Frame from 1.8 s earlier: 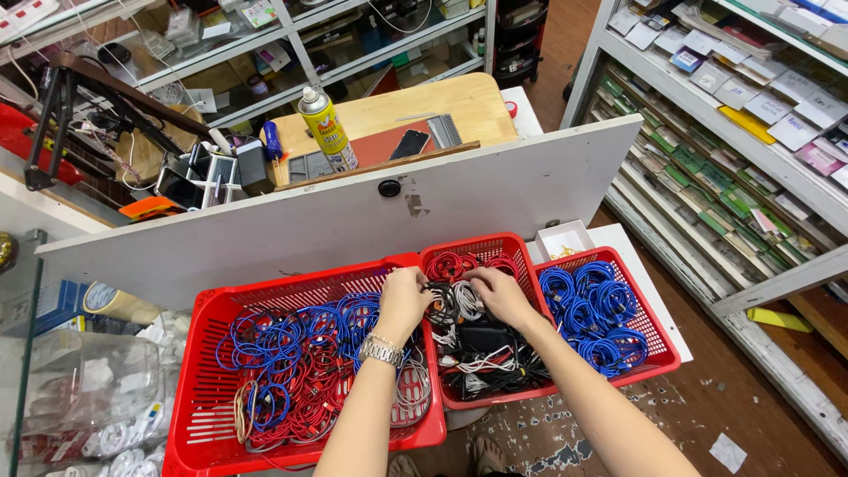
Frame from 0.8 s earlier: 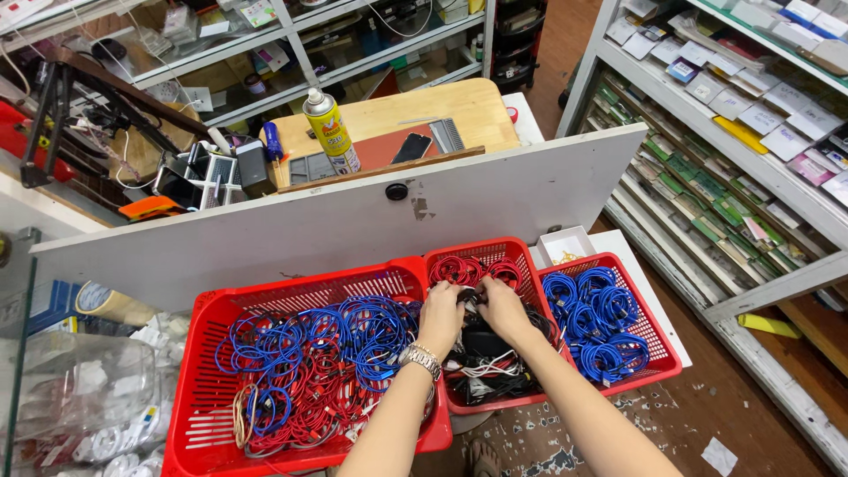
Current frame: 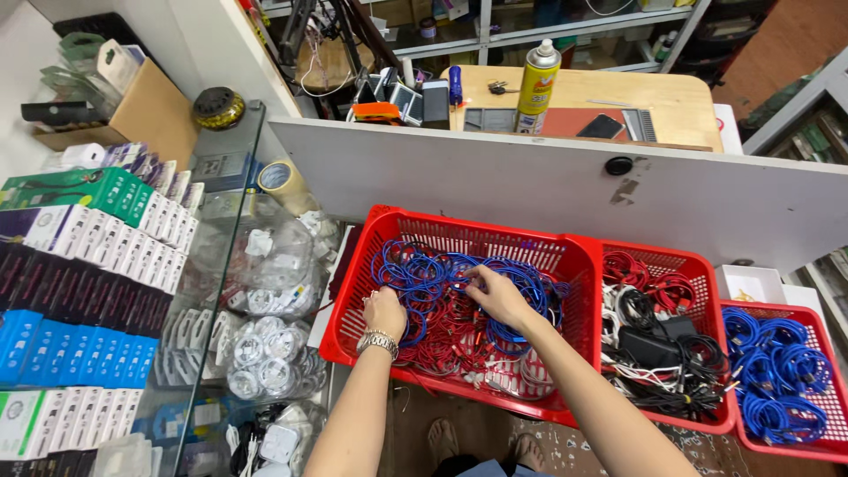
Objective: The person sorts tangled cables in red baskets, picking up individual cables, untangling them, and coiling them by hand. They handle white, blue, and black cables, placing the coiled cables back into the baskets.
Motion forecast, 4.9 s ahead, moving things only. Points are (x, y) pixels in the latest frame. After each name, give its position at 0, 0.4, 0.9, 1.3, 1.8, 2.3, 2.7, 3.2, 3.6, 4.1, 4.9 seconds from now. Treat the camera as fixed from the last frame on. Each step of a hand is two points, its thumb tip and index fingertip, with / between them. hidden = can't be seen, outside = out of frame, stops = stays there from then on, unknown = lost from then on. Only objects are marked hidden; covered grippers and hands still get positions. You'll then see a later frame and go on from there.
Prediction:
blue cable: (413, 289) (400, 314) (430, 269) (450, 255) (496, 287) (475, 271) (502, 282) (483, 260) (516, 275) (518, 274) (515, 246)
left hand: (400, 307)/(390, 299) (372, 299)/(373, 295) (424, 250)/(431, 265) (375, 227)/(389, 241) (493, 281)/(495, 285) (416, 254)/(428, 249) (512, 288)/(511, 287) (434, 245)/(440, 242) (510, 275)/(514, 277) (507, 277)/(499, 286) (482, 261)/(494, 269)
right hand: (465, 289)/(466, 273) (426, 315)/(425, 314) (429, 249)/(434, 247) (523, 273)/(525, 291) (510, 296)/(506, 286) (540, 277)/(536, 297) (518, 282)/(512, 289) (533, 295)/(538, 289) (515, 285)/(536, 251) (535, 285)/(526, 291) (568, 250)/(554, 262)

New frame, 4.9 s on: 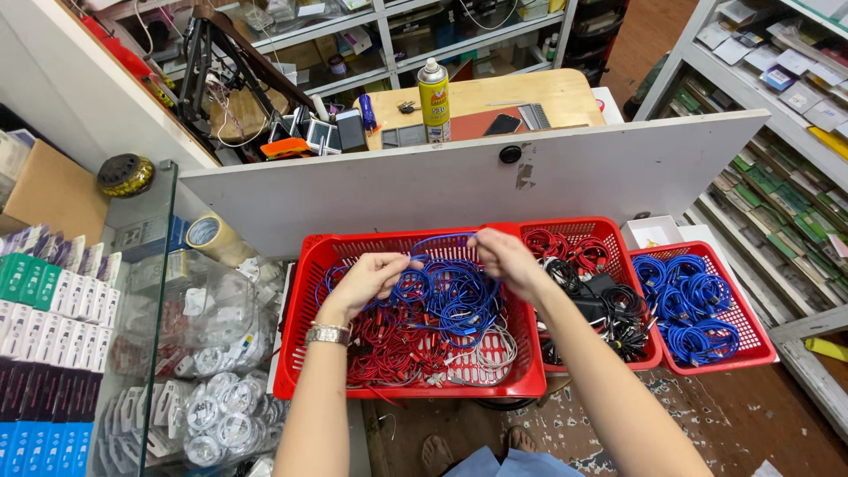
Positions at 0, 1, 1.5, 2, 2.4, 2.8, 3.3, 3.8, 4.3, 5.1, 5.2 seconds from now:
blue cable: (435, 244) (443, 252) (429, 263) (419, 242) (373, 229) (353, 239) (387, 235) (342, 276) (361, 227) (375, 223) (383, 241)
left hand: (406, 263)/(420, 269) (405, 265)/(406, 280) (419, 268)/(422, 281) (407, 250)/(410, 273) (345, 229)/(361, 234) (365, 236)/(375, 244) (378, 223)/(393, 225) (364, 285)/(352, 285) (371, 226)/(382, 233) (391, 233)/(395, 227) (398, 252)/(396, 250)
right hand: (483, 238)/(474, 251) (488, 249)/(481, 248) (449, 256)/(443, 244) (452, 241)/(448, 246) (459, 247)/(463, 248) (390, 343)/(386, 350) (413, 287)/(408, 297) (472, 253)/(463, 260) (400, 320)/(397, 333) (422, 300)/(423, 316) (431, 302)/(431, 317)

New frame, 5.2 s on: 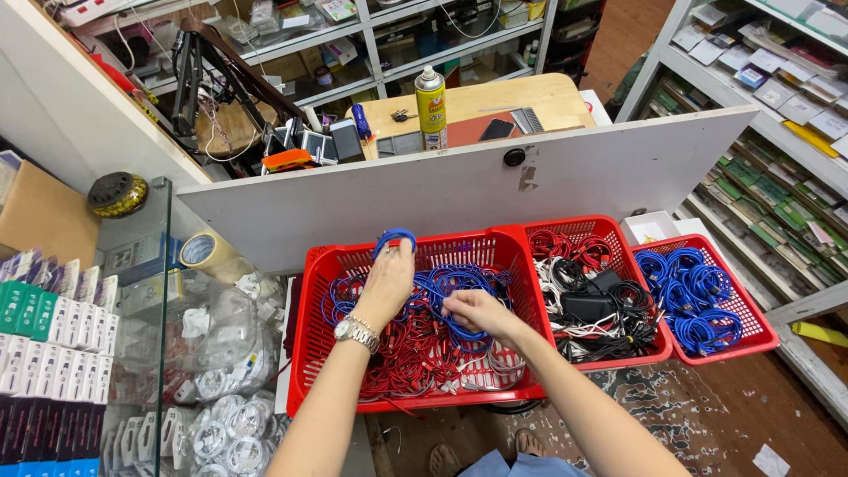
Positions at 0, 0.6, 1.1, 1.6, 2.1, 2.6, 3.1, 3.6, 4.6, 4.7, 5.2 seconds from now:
blue cable: (395, 244) (390, 270) (425, 289) (417, 252) (472, 275) (497, 251) (608, 262) (711, 285) (681, 287) stops
left hand: (412, 254)/(410, 251) (371, 246)/(376, 262) (432, 279)/(427, 305) (426, 244)/(435, 241) (471, 260)/(485, 263) (495, 247)/(493, 241) (605, 260)/(600, 240) (682, 283)/(685, 273) (548, 249)/(554, 248) (494, 251)/(500, 250) (411, 284)/(418, 283)
right hand: (446, 302)/(447, 317) (478, 279)/(478, 276) (478, 261)/(474, 263) (440, 301)/(439, 294) (479, 278)/(471, 258) (505, 247)/(508, 235) (629, 259)/(624, 246) (741, 285)/(736, 272) (569, 248)/(563, 242) (519, 264)/(515, 258) (488, 282)/(488, 279)

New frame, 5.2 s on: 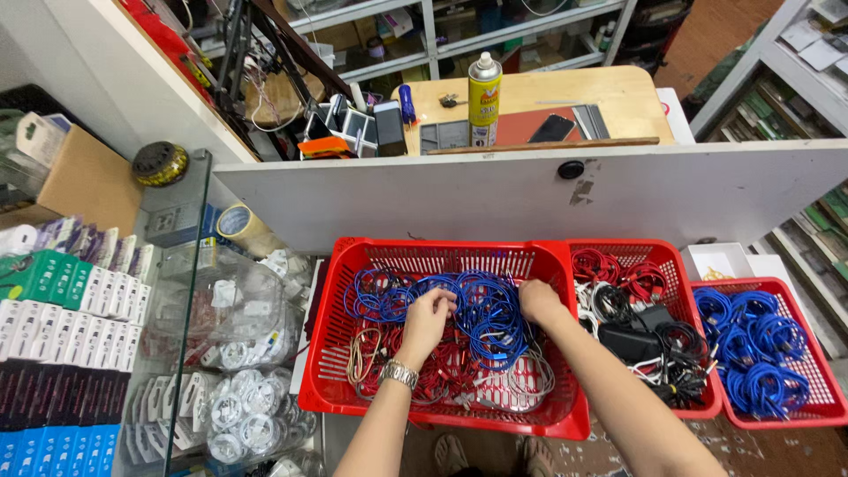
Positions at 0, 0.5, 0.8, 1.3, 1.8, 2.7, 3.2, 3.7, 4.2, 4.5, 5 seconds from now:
blue cable: (486, 307) (485, 312) (480, 312) (466, 294) (497, 318) (454, 261) (440, 277) (446, 311) (457, 310) (476, 338) (471, 280)
left hand: (445, 299)/(453, 298) (475, 312)/(474, 308) (467, 320)/(466, 315) (456, 297)/(456, 306) (509, 335)/(499, 320) (353, 275)/(366, 281) (315, 279)/(326, 284) (439, 283)/(451, 274) (341, 280)/(346, 267) (475, 304)/(492, 301) (440, 297)/(450, 318)
right hand: (528, 299)/(529, 295) (527, 290)/(532, 277) (511, 318)/(519, 297) (499, 292)/(524, 289) (500, 301)/(508, 305) (570, 233)/(557, 261) (550, 285)/(562, 295) (456, 311)/(457, 327) (613, 305)/(606, 328) (590, 338)/(573, 292) (544, 243)/(537, 254)

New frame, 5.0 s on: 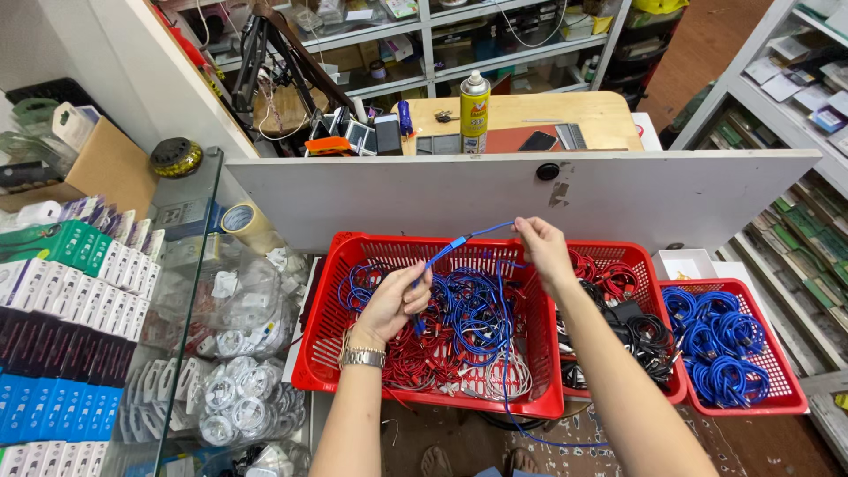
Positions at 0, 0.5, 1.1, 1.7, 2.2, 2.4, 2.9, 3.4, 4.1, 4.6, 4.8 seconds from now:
blue cable: (449, 248) (431, 271) (446, 259) (431, 249) (431, 301) (406, 274) (362, 207) (394, 273) (419, 262) (425, 217) (431, 223)
left hand: (422, 261)/(430, 279) (425, 253)/(429, 265) (429, 245)/(440, 251) (408, 229)/(420, 234) (434, 311)/(423, 322) (398, 268)/(398, 285) (358, 191)/(369, 189) (392, 265)/(380, 287) (435, 244)/(434, 269) (435, 205)/(447, 210) (442, 216)/(450, 225)
right hand: (516, 223)/(510, 233) (452, 280)/(441, 291) (462, 274)/(454, 280) (452, 275)/(442, 283) (493, 293)/(486, 299) (499, 284)/(491, 290) (444, 333)/(448, 333) (508, 226)/(507, 226) (477, 233)/(473, 236) (449, 276)/(444, 271) (460, 273)/(448, 264)

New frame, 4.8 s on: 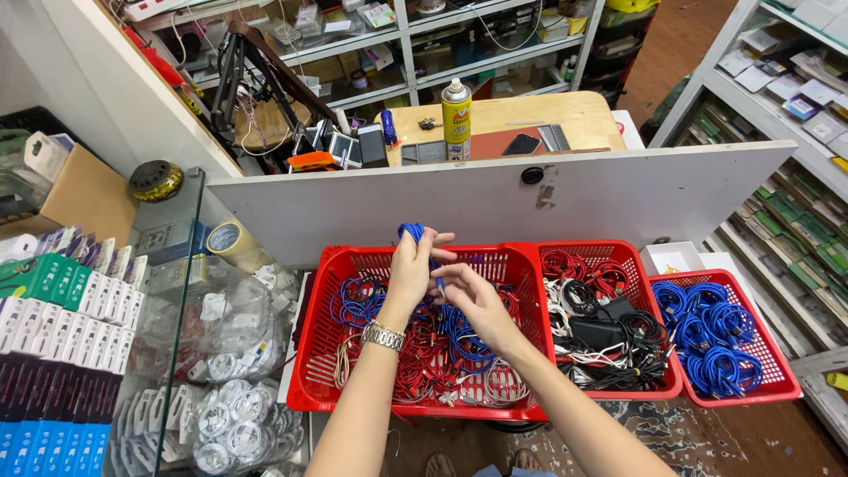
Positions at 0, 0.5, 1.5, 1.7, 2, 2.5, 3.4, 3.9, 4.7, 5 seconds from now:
blue cable: (415, 240) (431, 252) (459, 284) (484, 280) (503, 289) (520, 280) (688, 335) stops
left hand: (427, 230)/(437, 238) (435, 238)/(449, 246) (458, 261)/(471, 285) (482, 255)/(491, 274) (487, 249)/(490, 259) (523, 271)/(518, 269) (685, 350)/(694, 337) (611, 276)/(615, 271) (383, 323)/(384, 323) (385, 344)/(378, 324)
right hand: (448, 287)/(436, 278) (480, 277)/(484, 252) (468, 286)/(462, 267) (488, 274)/(485, 272) (509, 281)/(511, 279) (529, 278)/(533, 272) (701, 337)/(703, 326) (622, 267)/(622, 260) (419, 342)/(419, 325) (423, 342)/(425, 337)

